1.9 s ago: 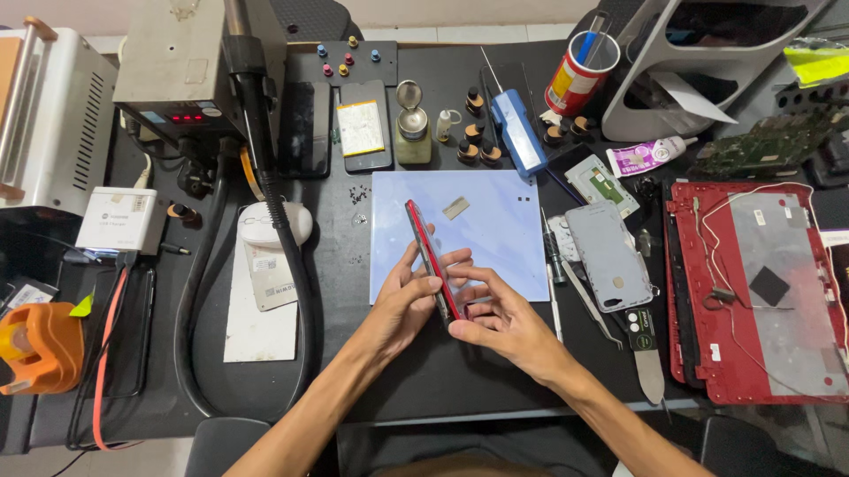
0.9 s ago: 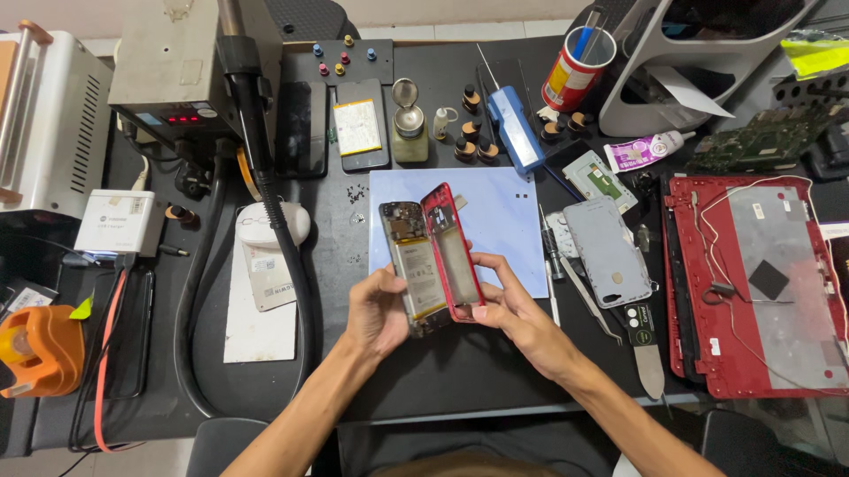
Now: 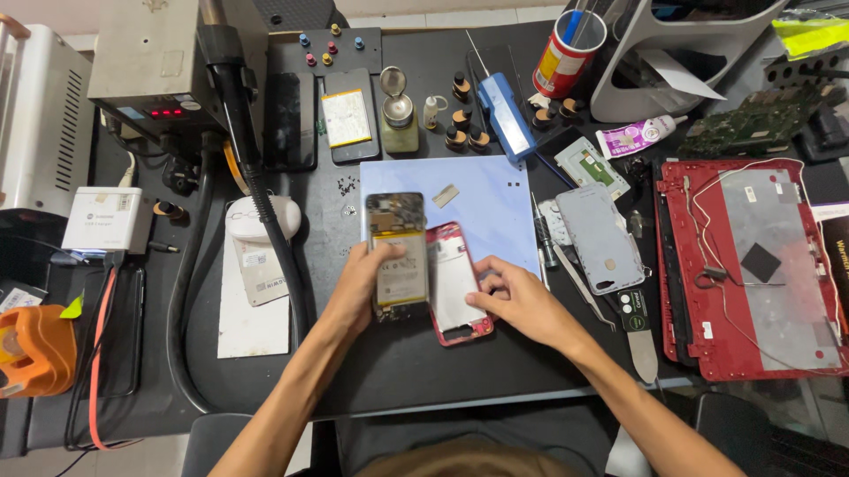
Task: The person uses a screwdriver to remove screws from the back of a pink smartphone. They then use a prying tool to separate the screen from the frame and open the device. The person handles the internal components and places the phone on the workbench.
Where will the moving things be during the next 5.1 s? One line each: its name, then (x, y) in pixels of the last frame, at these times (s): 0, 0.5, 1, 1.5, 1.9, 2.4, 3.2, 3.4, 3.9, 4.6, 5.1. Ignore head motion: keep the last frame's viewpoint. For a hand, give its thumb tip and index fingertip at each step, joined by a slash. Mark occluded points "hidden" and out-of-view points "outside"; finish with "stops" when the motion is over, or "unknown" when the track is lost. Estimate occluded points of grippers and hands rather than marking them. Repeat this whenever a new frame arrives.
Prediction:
phone body with exposed battery and circuit board: (398, 257) (442, 270) (446, 277) (433, 275) (434, 268) (440, 281) stops
pink-red phone frame with screen: (456, 284) (447, 332) (447, 332) hidden hidden hidden hidden hidden hidden hidden hidden
left hand: (399, 251)/(416, 245) (443, 273)/(439, 257) (378, 222)/(396, 220) (387, 222)/(400, 223) (406, 223)/(408, 216) (405, 197)/(411, 194) (410, 197)/(416, 200) stops
right hand: (471, 298)/(473, 283) (444, 322)/(476, 249) (441, 321)/(475, 269) (427, 318)/(457, 260) (422, 313)/(458, 246) (466, 116)/(468, 99) (428, 94)/(428, 85) (441, 89)/(441, 81) (461, 91)/(454, 87) (445, 105)/(417, 91) (441, 122)/(426, 91)

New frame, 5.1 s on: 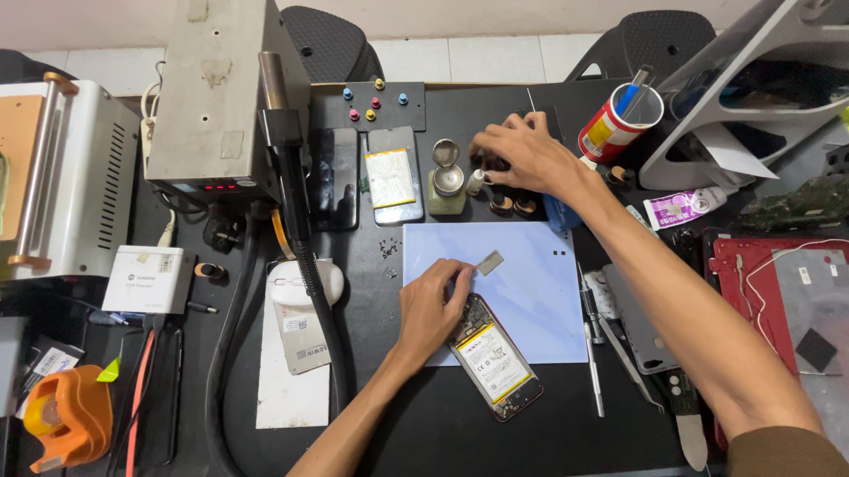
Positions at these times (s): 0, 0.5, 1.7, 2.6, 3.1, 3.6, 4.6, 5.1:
green solvent bottle with metal lid: (447, 191) (447, 191) (447, 191) (447, 191) (446, 190) (453, 143) (488, 110) (488, 110)
black and copper screwdriver: (493, 163) (493, 163) (493, 163) (448, 137) hidden hidden (443, 149) (443, 149)
right hand: (489, 181)/(476, 151) (505, 180)/(491, 134) (507, 173)/(484, 136) (434, 160)/(430, 134) (441, 215)/(439, 144) (449, 170)/(468, 113) (518, 219)/(508, 186) (517, 200)/(502, 182)

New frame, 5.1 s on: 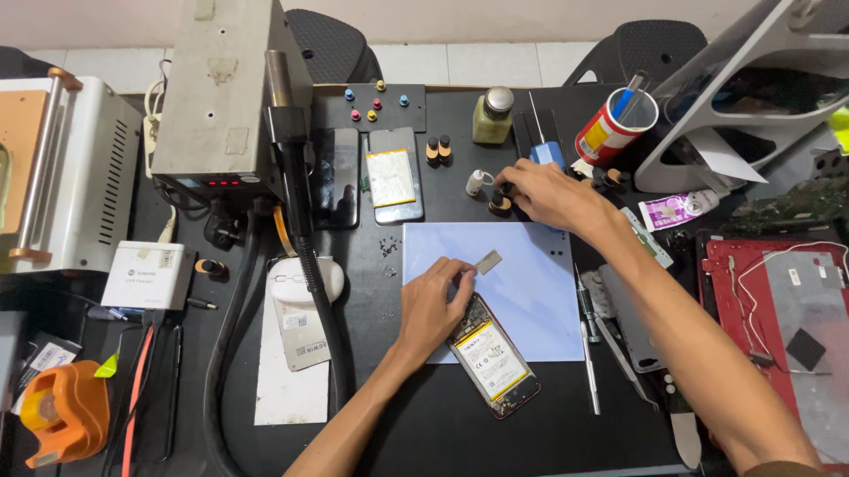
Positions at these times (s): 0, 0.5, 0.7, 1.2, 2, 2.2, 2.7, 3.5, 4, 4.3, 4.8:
black and copper screwdriver: (499, 204) (501, 194) (512, 147) (461, 153) (459, 153) stops
black and copper screwdriver: (519, 203) (512, 198) (521, 151) (499, 150) (470, 148) stops
right hand: (517, 199)/(502, 182) (494, 205)/(502, 188) (502, 161)/(509, 147) (457, 149)/(467, 142) (466, 174)/(461, 143) (465, 174)/(460, 145) (454, 163)/(462, 134) (480, 154)/(476, 140) (599, 171)/(597, 169) (519, 351)/(536, 318) (492, 399)/(511, 337)

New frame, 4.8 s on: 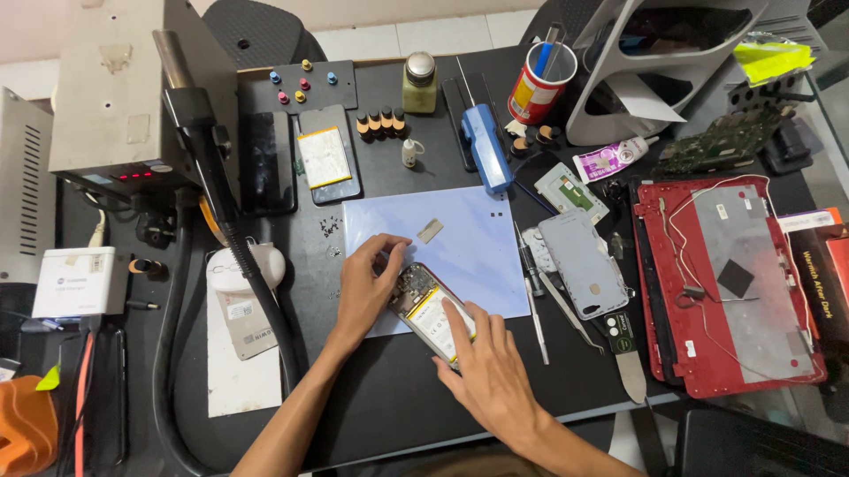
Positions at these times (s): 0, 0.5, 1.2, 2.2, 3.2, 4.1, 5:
phone body with exposed battery and circuit board: (435, 315) (460, 282) (454, 259) (483, 128) (495, 134) stops
blue rotary tool with metal rod: (487, 148) (487, 148) (485, 130) (598, 268) stops
flat metal prying tool with black label: (620, 339) (620, 339) hidden hidden (637, 341) (581, 355) (607, 316)
left hand: (402, 248)/(407, 242) (441, 283)/(421, 255) (448, 259)/(429, 222) (478, 120)/(456, 100) (524, 190)/(524, 150) (339, 156)/(296, 137) (465, 188)/(452, 174)
right hand: (439, 364)/(451, 301) (455, 333)/(480, 281) (479, 164)/(497, 117) (597, 301)/(616, 264) (629, 354)/(637, 335) (581, 384)/(597, 341) (588, 327)/(611, 308)

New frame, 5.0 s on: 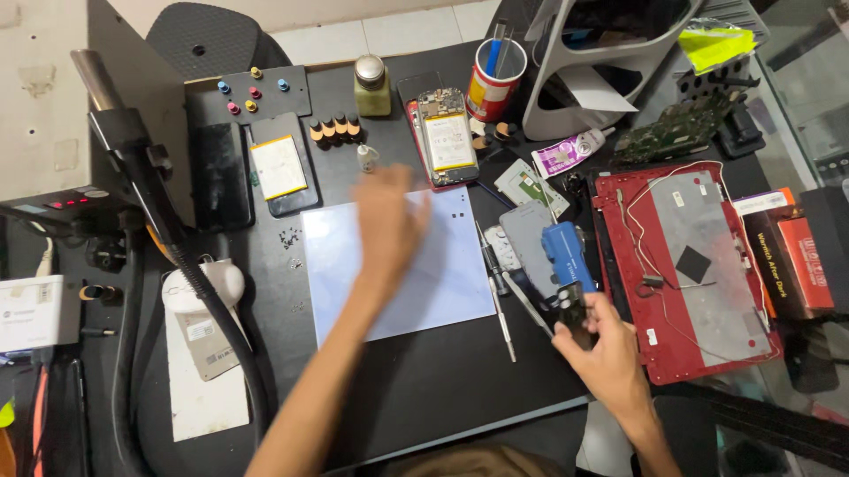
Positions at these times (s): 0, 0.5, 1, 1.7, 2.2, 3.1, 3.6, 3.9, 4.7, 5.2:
blue rotary tool with metal rod: (568, 262) (563, 265) (570, 264) (554, 275) (546, 261) (561, 287) stops
flat metal prying tool with black label: (573, 314) (594, 265) (594, 268) (571, 280) (532, 278) (449, 260) (295, 175) (294, 168) (303, 163) (311, 197)
grey phone back cover: (529, 245) (541, 249) (485, 194) (440, 154) stops
white phone battery with yellow edges: (279, 168) (279, 168) (279, 168) (279, 168) (279, 168) (279, 168) (279, 168) (273, 173) (259, 167) (244, 204)
black phone screen assembly: (284, 166) (284, 166) (284, 166) (284, 166) (284, 166) (284, 166) (284, 166) (276, 166) (269, 157) (258, 184)
left hand: (424, 194)/(410, 180) (538, 243)/(524, 197) (453, 143)/(443, 115) (463, 281)/(464, 268) outside/(420, 473) outside outside outside/(294, 469) outside/(253, 433) (263, 224)/(248, 214)
right hand: (556, 325)/(577, 305) (562, 281)/(599, 269) (565, 279)/(597, 281) (546, 293)/(584, 293) (514, 292)/(548, 279) (424, 258)/(440, 246) (273, 195)/(315, 166) (274, 194)/(315, 162) (265, 177)/(296, 179) (270, 215)/(290, 221)

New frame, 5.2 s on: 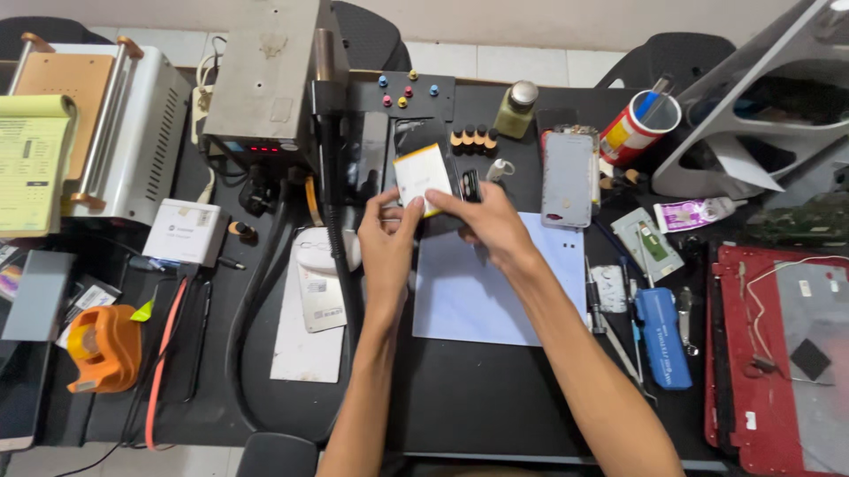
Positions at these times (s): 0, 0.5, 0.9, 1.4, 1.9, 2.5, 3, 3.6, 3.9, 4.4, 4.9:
flat metal prying tool with black label: (470, 187) (557, 257) (594, 290) (554, 347) (648, 338) (670, 364) (621, 369) (613, 385) (611, 401) outside (782, 99)
white phone battery with yellow edges: (423, 179) (494, 236) (468, 233) (498, 230) stops
black phone screen assembly: (427, 166) (513, 231) (547, 261) (529, 290) (555, 307) (573, 320) (546, 327) (498, 291) (494, 292) (503, 303) (504, 307)
thin blue-handled tool: (643, 326) (643, 326) (643, 326) (643, 326) (640, 327) (636, 329) (588, 349) (551, 350) (564, 353) (846, 144) (744, 89)
left hand: (420, 201)/(404, 190) (481, 249)/(473, 247) (446, 235)/(439, 232) (538, 287)/(524, 262) (553, 336)/(590, 290) (564, 344)/(602, 297) (527, 357)/(578, 303) (484, 318)/(512, 254) (482, 318)/(507, 255) (502, 322)/(534, 275) (515, 315)/(536, 279)
right hand: (432, 194)/(443, 204) (521, 251)/(532, 267) (565, 277)/(576, 295) (530, 347)/(545, 322) (642, 348)/(663, 332) (646, 352)/(657, 344) (583, 359)/(584, 371) (583, 379)/(572, 396) (585, 382)/(595, 380) (822, 138)/(837, 150) (751, 93)/(787, 80)

